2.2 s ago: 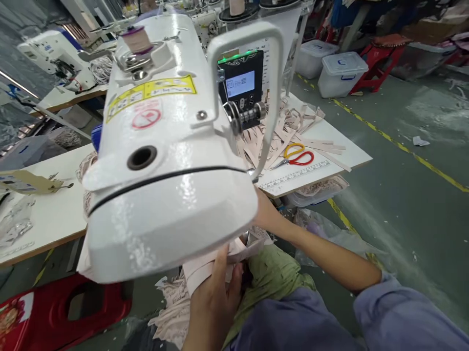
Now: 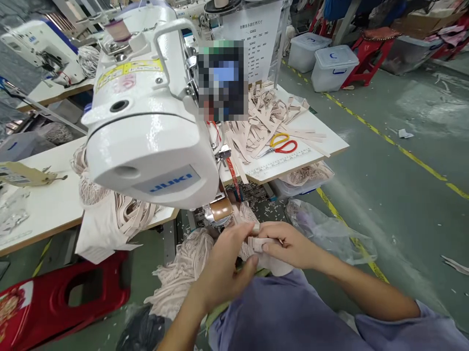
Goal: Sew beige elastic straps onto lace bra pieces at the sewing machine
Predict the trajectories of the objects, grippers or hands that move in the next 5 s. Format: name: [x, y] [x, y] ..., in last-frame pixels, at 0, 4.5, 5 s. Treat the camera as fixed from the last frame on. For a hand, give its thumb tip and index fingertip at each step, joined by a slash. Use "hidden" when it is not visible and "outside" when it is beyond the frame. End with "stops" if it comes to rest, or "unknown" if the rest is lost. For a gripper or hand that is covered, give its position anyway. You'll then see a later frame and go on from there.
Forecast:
beige lace bra piece: [265, 253] [266, 235] [258, 257]
beige elastic strap: hidden [264, 215] [247, 217]
left hand: [250, 256]/[254, 229] [268, 260]/[269, 243] [252, 232]/[267, 246]
right hand: [262, 246]/[269, 254] [255, 196]/[255, 195] [263, 184]/[253, 195]

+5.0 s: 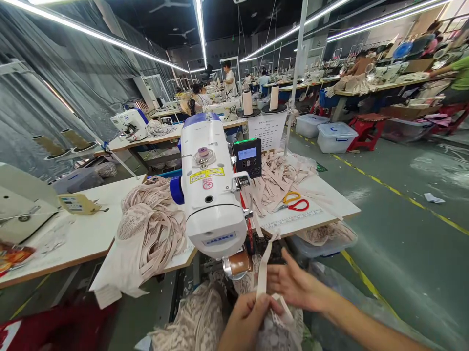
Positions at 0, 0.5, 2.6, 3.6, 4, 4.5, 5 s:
beige lace bra piece: [275, 327] [252, 276] [247, 284] [246, 284] [244, 286] [242, 294] [241, 299]
beige elastic strap: [263, 273] [249, 256] hidden hidden hidden hidden hidden
left hand: [269, 292]/[284, 315] [236, 273]/[240, 259] [234, 275]/[241, 268] [228, 276]/[233, 268] [227, 275]/[232, 264] [226, 270]/[234, 264] [228, 269]/[231, 262]
right hand: [278, 239]/[269, 249] [248, 241]/[250, 242] [235, 238]/[241, 238] [235, 237]/[241, 237] [237, 236]/[237, 236] unknown

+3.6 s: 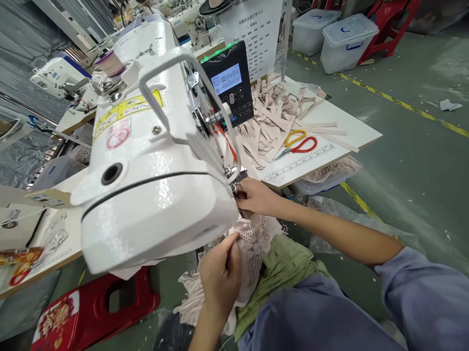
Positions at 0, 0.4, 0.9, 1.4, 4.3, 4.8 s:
beige lace bra piece: [253, 249] [250, 251] [250, 258] [250, 262] [261, 250] [253, 260]
left hand: [231, 245]/[236, 235] [230, 245]/[233, 231] [229, 239]/[236, 230] [230, 237]/[233, 228] [230, 248]/[234, 243] [251, 274]/[258, 269]

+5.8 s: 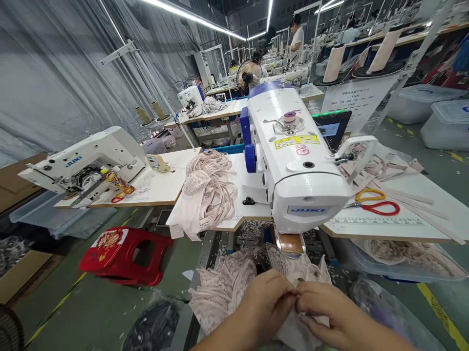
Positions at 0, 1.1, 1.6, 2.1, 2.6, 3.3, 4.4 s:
beige lace bra piece: [299, 288] [301, 298] [308, 289] [308, 287] [307, 289] [303, 274] [315, 269]
left hand: [289, 293]/[297, 299] [290, 276]/[293, 283] [298, 280]/[303, 281] [300, 274]/[303, 279] [296, 263]/[295, 275] [279, 254]/[289, 247] [283, 254]/[292, 241]
right hand: [303, 312]/[308, 326] [301, 289]/[297, 296] [308, 269]/[307, 281] [311, 282]/[306, 290] [307, 263]/[302, 269] [301, 245]/[293, 240] [300, 235]/[287, 228]

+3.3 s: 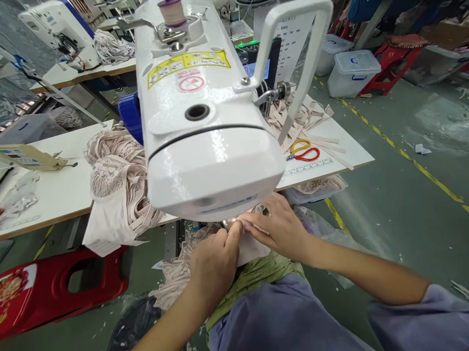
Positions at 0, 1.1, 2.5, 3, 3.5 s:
beige lace bra piece: [251, 248] [262, 236] [250, 235] [224, 293] [236, 262]
beige elastic strap: hidden hidden hidden [214, 248] [226, 244]
left hand: [227, 236]/[236, 223] [231, 233]/[239, 215] [221, 232]/[221, 230] [212, 262]/[214, 275] [217, 245]/[221, 250]
right hand: [246, 219]/[239, 215] [246, 207]/[232, 203] [251, 208]/[248, 204] [225, 278]/[220, 270] [223, 255]/[223, 254]

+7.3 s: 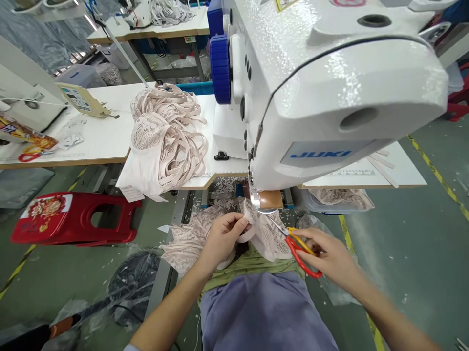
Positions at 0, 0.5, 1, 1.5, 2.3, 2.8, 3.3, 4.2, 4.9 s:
beige lace bra piece: [265, 237] [269, 234] [291, 256] [282, 222] [272, 230] [275, 218] [276, 215] [282, 213] [290, 237]
beige elastic strap: [248, 231] [250, 217] [288, 222] hidden hidden hidden hidden hidden [300, 244]
red and yellow scissors: [297, 245] [342, 162] [349, 155] stops
left hand: [246, 218]/[249, 226] [243, 218]/[248, 218] [284, 233]/[277, 249] [264, 213]/[266, 210] [259, 211]/[261, 203] [256, 209]/[254, 206] [258, 206]/[254, 203] [264, 207]/[262, 206] [275, 238]/[276, 235]
right hand: [296, 246]/[284, 238] [325, 177]/[317, 170] [290, 220]/[275, 222] [275, 182]/[275, 183] [270, 176]/[269, 177] [267, 175]/[269, 179] [265, 175]/[264, 175] [272, 173]/[275, 176] [298, 253]/[287, 253]

